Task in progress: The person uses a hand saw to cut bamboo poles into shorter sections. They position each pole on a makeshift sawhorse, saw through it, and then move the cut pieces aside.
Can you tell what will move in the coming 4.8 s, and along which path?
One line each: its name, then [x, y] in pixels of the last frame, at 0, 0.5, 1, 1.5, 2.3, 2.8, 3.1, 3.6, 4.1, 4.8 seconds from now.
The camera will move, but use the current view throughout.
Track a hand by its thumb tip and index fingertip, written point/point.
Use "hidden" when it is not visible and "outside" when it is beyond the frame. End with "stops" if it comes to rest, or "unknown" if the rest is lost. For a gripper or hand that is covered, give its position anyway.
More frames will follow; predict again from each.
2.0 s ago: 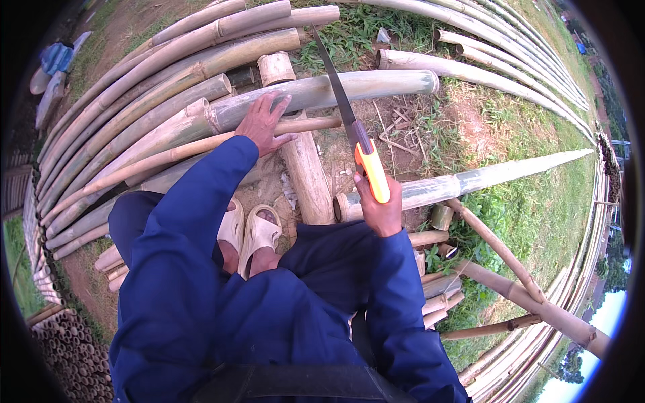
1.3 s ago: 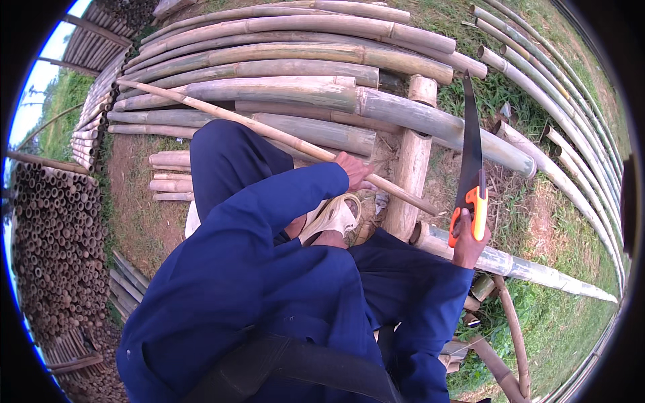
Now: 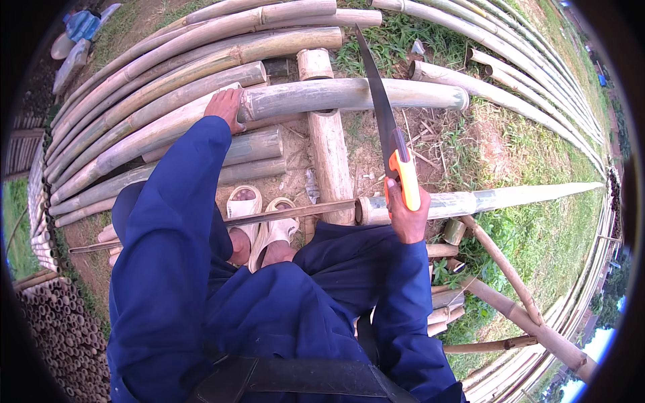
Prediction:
hand saw with orange handle: [389, 131] [397, 169] [389, 198] [389, 218] [389, 210] [389, 216] [388, 150] [386, 149] [385, 160] [390, 233]
thick gray-green bamboo pole: [272, 100] [271, 127] [272, 135] stops
left hand: [241, 127]/[241, 89] [231, 148]/[235, 113] [237, 153]/[240, 118] [236, 153]/[240, 119] [235, 157]/[238, 121] [236, 153]/[240, 119] stops
right hand: [390, 181]/[391, 186] [398, 228]/[399, 220] [380, 254]/[384, 250] [378, 267]/[382, 258] [381, 264]/[385, 253] [377, 272]/[383, 260] [378, 208]/[379, 211] [376, 214]/[378, 213] [376, 221]/[377, 220] [379, 292]/[387, 276]

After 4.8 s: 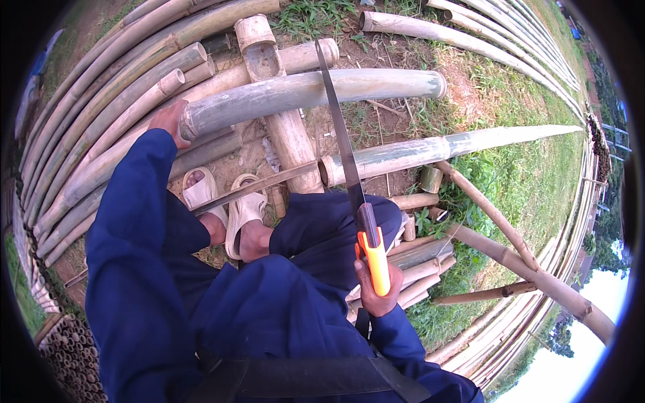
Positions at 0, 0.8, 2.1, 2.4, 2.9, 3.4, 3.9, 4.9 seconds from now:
hand saw with orange handle: [355, 189] [338, 110] [349, 172] [337, 102] [336, 113] [334, 105] [333, 105] [337, 138]
left hand: [186, 140]/[185, 101] [188, 142]/[187, 100] [179, 101]/[171, 111] [179, 96]/[170, 108] [181, 95]/[170, 107] [181, 100]/[172, 109] [182, 98]/[170, 109] [181, 96]/[168, 102]
right hand: [355, 254]/[361, 236] [340, 166]/[341, 162] [350, 232]/[352, 220] [342, 167]/[343, 172] [343, 183]/[345, 182] [338, 174]/[342, 175] [336, 177]/[339, 175] [342, 201]/[343, 196]

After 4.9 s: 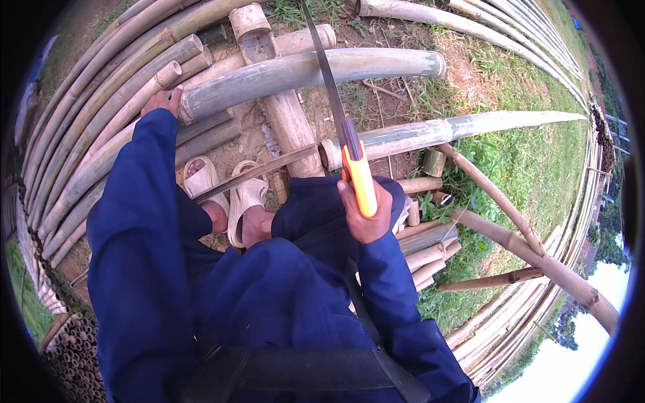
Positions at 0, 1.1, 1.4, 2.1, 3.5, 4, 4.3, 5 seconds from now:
hand saw with orange handle: [341, 121] [361, 174] [338, 90] [360, 169] [335, 74] [355, 159] [341, 89] [341, 116]
right hand: [345, 185]/[347, 180] [361, 238]/[366, 221] [342, 157]/[346, 155] [363, 223]/[365, 210] [335, 129]/[338, 131] [357, 219]/[359, 210] [345, 159]/[348, 159] [342, 183]/[346, 178]

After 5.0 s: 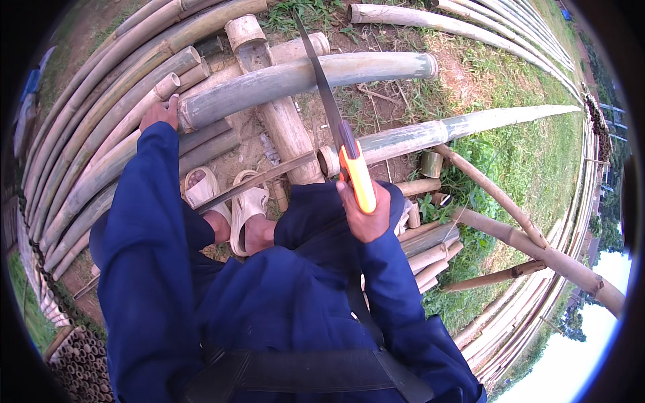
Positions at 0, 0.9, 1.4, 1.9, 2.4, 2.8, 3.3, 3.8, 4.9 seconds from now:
hand saw with orange handle: [338, 123] [337, 95] [341, 108] [347, 128] [356, 164] [347, 138] [333, 113] [330, 96] [342, 140]
right hand: [341, 188]/[345, 183] [342, 154]/[347, 159] [347, 174]/[350, 173] [355, 189]/[358, 185] [363, 222]/[367, 209] [354, 201]/[357, 189] [341, 168]/[346, 167] [336, 152]/[339, 154] [341, 169]/[344, 166]

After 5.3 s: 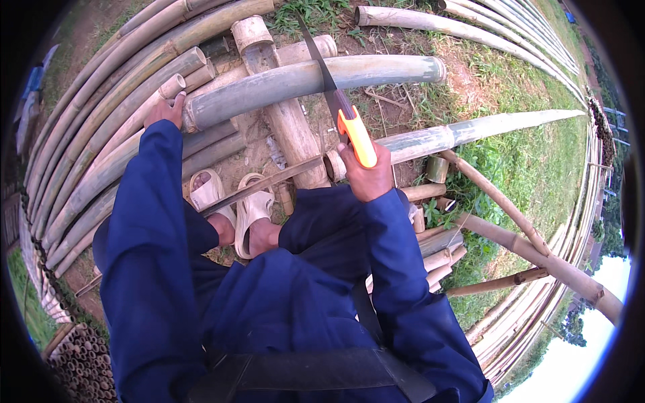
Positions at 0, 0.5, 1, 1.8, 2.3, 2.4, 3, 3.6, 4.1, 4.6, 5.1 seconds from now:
hand saw with orange handle: [334, 96] [331, 93] [342, 112] [337, 125] [337, 126] [356, 168] [353, 166] [341, 143] [347, 155] [350, 164] [350, 172]
left hand: [182, 91]/[172, 102] [183, 90]/[167, 105] [186, 94]/[173, 105] [176, 100]/[168, 108] [174, 95]/[162, 107] [178, 97]/[168, 109] [177, 103]/[167, 111] [179, 101]/[169, 110] [180, 103]/[170, 111] [182, 102]/[172, 113] [180, 105]/[169, 116]
right hand: [339, 151]/[342, 151] [340, 144]/[345, 154] [357, 165]/[357, 170] [346, 183]/[350, 182] [346, 180]/[350, 177] [367, 235]/[369, 218] [361, 224]/[365, 212] [347, 201]/[350, 195] [353, 213]/[357, 205] [356, 221]/[359, 210] [357, 230]/[360, 218]

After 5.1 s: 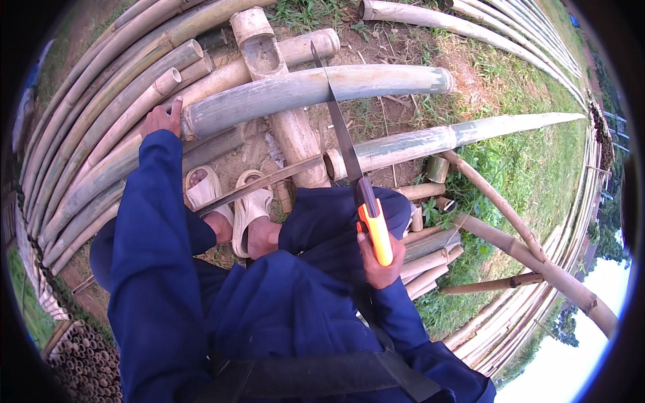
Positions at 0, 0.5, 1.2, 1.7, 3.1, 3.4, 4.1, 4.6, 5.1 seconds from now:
hand saw with orange handle: [355, 175] [357, 180] [339, 102] [339, 108] [345, 143] [338, 134] [349, 166] stops
left hand: [180, 100]/[168, 111] [180, 99]/[171, 104] [183, 96]/[173, 99] [181, 97]/[171, 99] stops
right hand: [359, 235]/[363, 222] [361, 239]/[365, 226] [338, 152]/[344, 157] [340, 158]/[345, 166] [348, 208]/[352, 204] [341, 191]/[346, 186] [349, 217]/[351, 209] stops

